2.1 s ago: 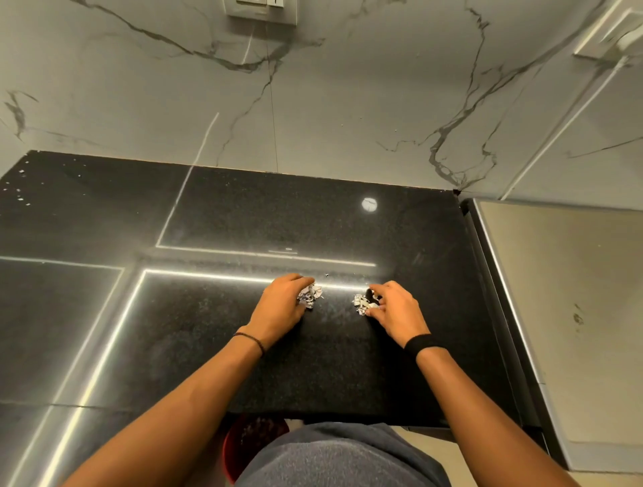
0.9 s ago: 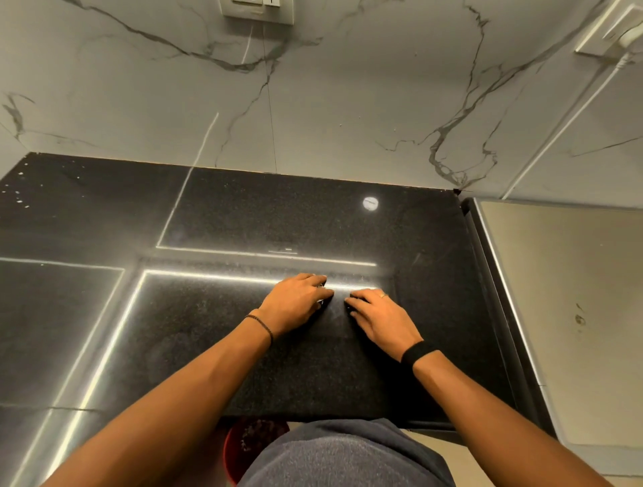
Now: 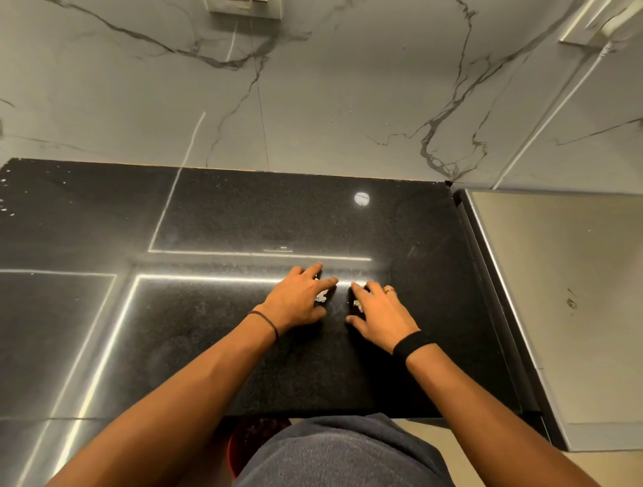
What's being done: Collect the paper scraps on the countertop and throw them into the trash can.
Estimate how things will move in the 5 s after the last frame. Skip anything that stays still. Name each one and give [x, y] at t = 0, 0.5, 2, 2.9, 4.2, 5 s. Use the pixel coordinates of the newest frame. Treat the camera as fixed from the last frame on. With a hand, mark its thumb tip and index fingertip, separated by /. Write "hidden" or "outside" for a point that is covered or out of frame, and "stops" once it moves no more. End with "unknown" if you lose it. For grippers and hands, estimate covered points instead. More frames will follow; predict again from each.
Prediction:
bunch of white paper scraps: [321, 295] [323, 292] hidden [349, 317] hidden hidden
left hand: [321, 306]/[337, 274] [308, 305]/[315, 294] [298, 295]/[303, 286] [349, 313]/[345, 304] [326, 319]/[341, 302] [316, 319]/[331, 309]
right hand: [349, 316]/[354, 282] [374, 330]/[360, 309] [339, 312]/[328, 306] [371, 338]/[365, 317] [371, 332]/[367, 318] [389, 356]/[375, 335]

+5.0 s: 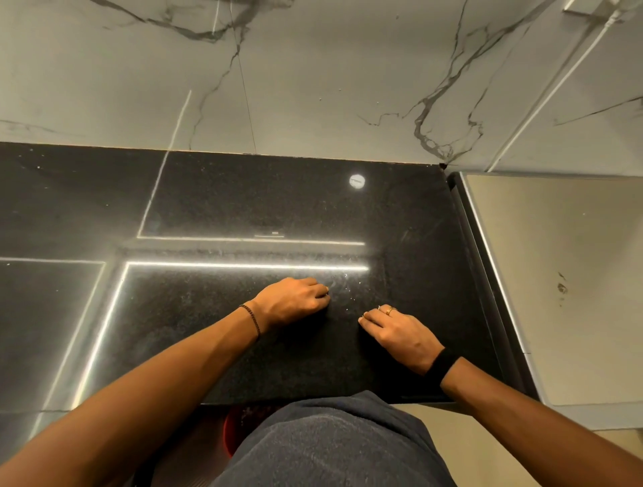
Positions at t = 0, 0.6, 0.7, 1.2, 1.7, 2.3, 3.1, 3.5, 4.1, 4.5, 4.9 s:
bunch of white paper scraps: hidden [326, 299] hidden hidden hidden [291, 313] [255, 415] stops
bunch of white paper scraps: hidden [379, 304] [378, 310] [377, 308] [364, 288] [328, 288] [281, 376] [261, 413] stops
left hand: [305, 307]/[320, 297] [316, 299]/[326, 289] [322, 305]/[331, 296] [326, 308]/[341, 286] [331, 300]/[336, 293] [276, 317]/[279, 310] [223, 485]/[215, 471] unknown
right hand: [378, 343]/[364, 323] [385, 305]/[378, 299] [384, 310]/[374, 301] [377, 323]/[362, 289] [368, 302]/[362, 298] [319, 289]/[314, 285] [259, 426]/[258, 415] unknown

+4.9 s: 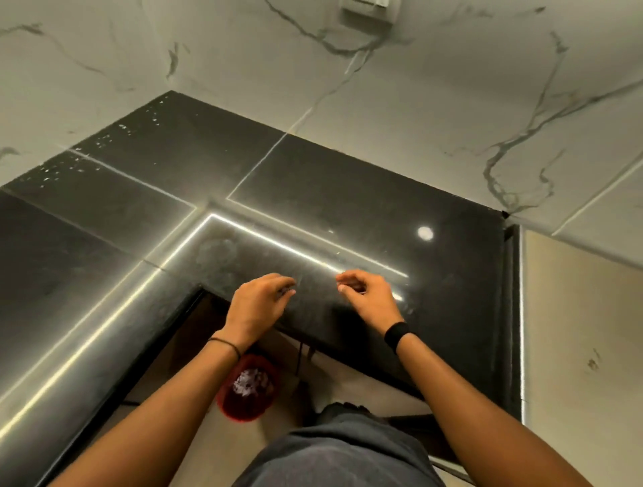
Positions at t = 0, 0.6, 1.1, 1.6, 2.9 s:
left hand: [293, 293]/[294, 284] [338, 253]/[340, 248] [335, 255]/[340, 254] [341, 250]/[347, 248] [199, 363]/[197, 353]
right hand: [342, 289]/[336, 282] [413, 287]/[412, 275] [403, 273]/[402, 269] [376, 260]/[371, 258] [225, 340]/[215, 334]

